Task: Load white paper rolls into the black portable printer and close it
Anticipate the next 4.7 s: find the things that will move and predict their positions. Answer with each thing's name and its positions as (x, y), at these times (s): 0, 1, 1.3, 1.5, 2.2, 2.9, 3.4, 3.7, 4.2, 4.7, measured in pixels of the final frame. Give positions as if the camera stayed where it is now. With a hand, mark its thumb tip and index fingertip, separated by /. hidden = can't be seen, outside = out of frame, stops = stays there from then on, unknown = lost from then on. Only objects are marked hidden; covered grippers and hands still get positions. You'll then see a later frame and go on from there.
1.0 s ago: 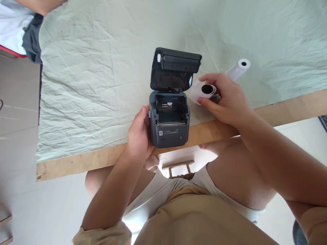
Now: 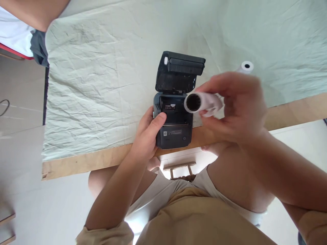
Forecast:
thin white paper roll with wide black core: (202, 103) (172, 116) (174, 115) (173, 114) hidden hidden (172, 100) (173, 102) (174, 107) (174, 110)
left hand: (164, 106)/(169, 109) (166, 109)/(165, 107) (175, 119)/(164, 105) (176, 120)/(164, 106) (171, 107)/(169, 105) (152, 99)/(157, 113) (147, 98)/(157, 107) (148, 99)/(159, 108) (149, 99)/(160, 107) (151, 100)/(159, 114)
right hand: (197, 109)/(194, 88) (177, 129)/(177, 134) (192, 113)/(191, 100) (203, 92)/(201, 60) (179, 114)/(173, 92) (182, 120)/(179, 101) (203, 88)/(197, 86) (196, 102)/(187, 111) (193, 92)/(183, 91) (175, 109)/(173, 110)

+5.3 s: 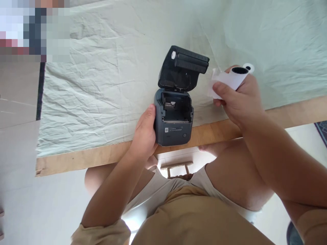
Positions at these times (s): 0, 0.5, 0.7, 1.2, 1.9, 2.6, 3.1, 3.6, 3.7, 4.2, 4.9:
thin white paper roll with wide black core: (231, 80) (211, 89) (209, 89) (210, 86) stops
thicker white paper roll with narrow core: (248, 69) (248, 69) (248, 69) (240, 75) (223, 93) (177, 110) (172, 114) (174, 115) (175, 116) hidden hidden
left hand: (151, 100)/(157, 111) (151, 100)/(157, 111) (151, 100)/(157, 111) (153, 99)/(156, 110) (167, 105)/(170, 107) (166, 104)/(169, 107) (177, 116)/(165, 109) (178, 123)/(165, 107) (177, 122)/(164, 107) (169, 106)/(168, 105) (153, 97)/(158, 112)
right hand: (210, 82)/(214, 83) (202, 98)/(202, 79) (204, 100)/(205, 75) (232, 87)/(233, 61) (204, 111)/(221, 71) (185, 107)/(181, 115) (175, 141)/(180, 137) (204, 104)/(208, 75) (205, 106)/(210, 93) (180, 119)/(203, 117) (181, 126)/(201, 117)

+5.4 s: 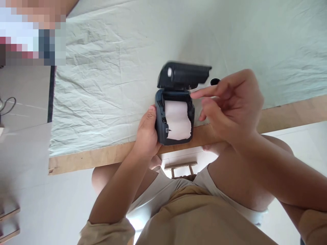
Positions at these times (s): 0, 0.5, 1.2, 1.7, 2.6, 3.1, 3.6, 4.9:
thin white paper roll with wide black core: (213, 84) (213, 84) (213, 84) (213, 84) (209, 95) (209, 98) (214, 90) (177, 112)
thicker white paper roll with narrow core: (176, 110) (177, 110) (256, 72) (235, 76) stops
left hand: (155, 99)/(160, 113) (155, 98)/(168, 105) (153, 96)/(165, 104) (153, 95)/(165, 107) (152, 96)/(165, 106) (152, 98)/(164, 107) (165, 104)/(166, 104) (181, 120)/(165, 106)
right hand: (197, 99)/(207, 103) (179, 112)/(177, 113) (237, 70)/(243, 72) (227, 87)/(236, 63) (207, 105)/(198, 91) (206, 104)/(198, 86) (204, 103)/(209, 78) (196, 97)/(200, 63)

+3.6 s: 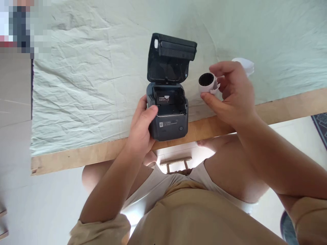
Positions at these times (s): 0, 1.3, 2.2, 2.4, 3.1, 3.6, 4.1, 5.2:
thin white paper roll with wide black core: (207, 84) (170, 106) hidden hidden hidden (171, 104) (187, 103) (205, 88)
left hand: (157, 98)/(158, 98) (174, 115)/(158, 101) (152, 92)/(165, 93) (143, 87)/(158, 99) (144, 91)/(157, 102) (148, 93)/(156, 109) (152, 92)/(159, 106) (148, 94)/(156, 106)
right hand: (198, 97)/(203, 71) (189, 91)/(193, 52) (177, 110)/(173, 83) (183, 105)/(181, 89) (177, 116)/(177, 93) (178, 95)/(180, 103) (188, 103)/(185, 86) (232, 81)/(245, 52)

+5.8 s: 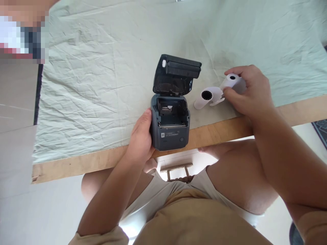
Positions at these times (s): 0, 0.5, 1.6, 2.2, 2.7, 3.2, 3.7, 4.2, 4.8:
thicker white paper roll with narrow core: (230, 83) (235, 90) (170, 119) hidden hidden hidden (172, 121) (210, 98) (238, 82)
left hand: (154, 103)/(157, 114) (166, 109)/(166, 111) (177, 124)/(162, 105) (176, 125)/(165, 106) (156, 108)/(166, 107) (151, 102)/(158, 120) (150, 102)/(159, 117) (150, 105)/(158, 115) (150, 101)/(161, 111)
right hand: (223, 90)/(222, 75) (222, 95)/(221, 76) (190, 104)/(190, 68) (178, 120)/(205, 124) (182, 120)/(200, 125) (180, 130)/(202, 122) (181, 111)/(179, 112) unknown

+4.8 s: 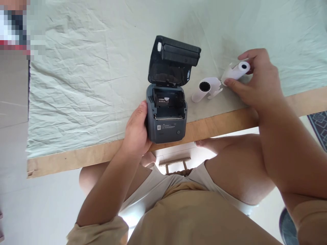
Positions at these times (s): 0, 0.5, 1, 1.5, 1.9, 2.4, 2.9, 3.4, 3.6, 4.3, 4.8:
thin white paper roll with wide black core: (201, 91) (203, 91) (211, 83) (172, 103) (164, 107) (167, 108) hidden hidden hidden (167, 101) (170, 105)
left hand: (145, 93)/(157, 104) (144, 94)/(157, 104) (150, 96)/(162, 105) (162, 100)/(164, 106) (163, 105)/(158, 101) (169, 117)/(156, 97) (165, 105)/(161, 99) (144, 92)/(156, 102) (147, 94)/(155, 107) (142, 92)/(155, 105) (145, 93)/(154, 104)
right hand: (226, 80)/(235, 64) (195, 99)/(192, 84) (204, 93)/(201, 73) (178, 100)/(172, 106) (168, 125)/(167, 125) (192, 88)/(196, 51) (175, 112)/(168, 86) (175, 118)/(174, 89) (175, 121)/(174, 89) (178, 92)/(179, 99) (172, 107)/(170, 100)

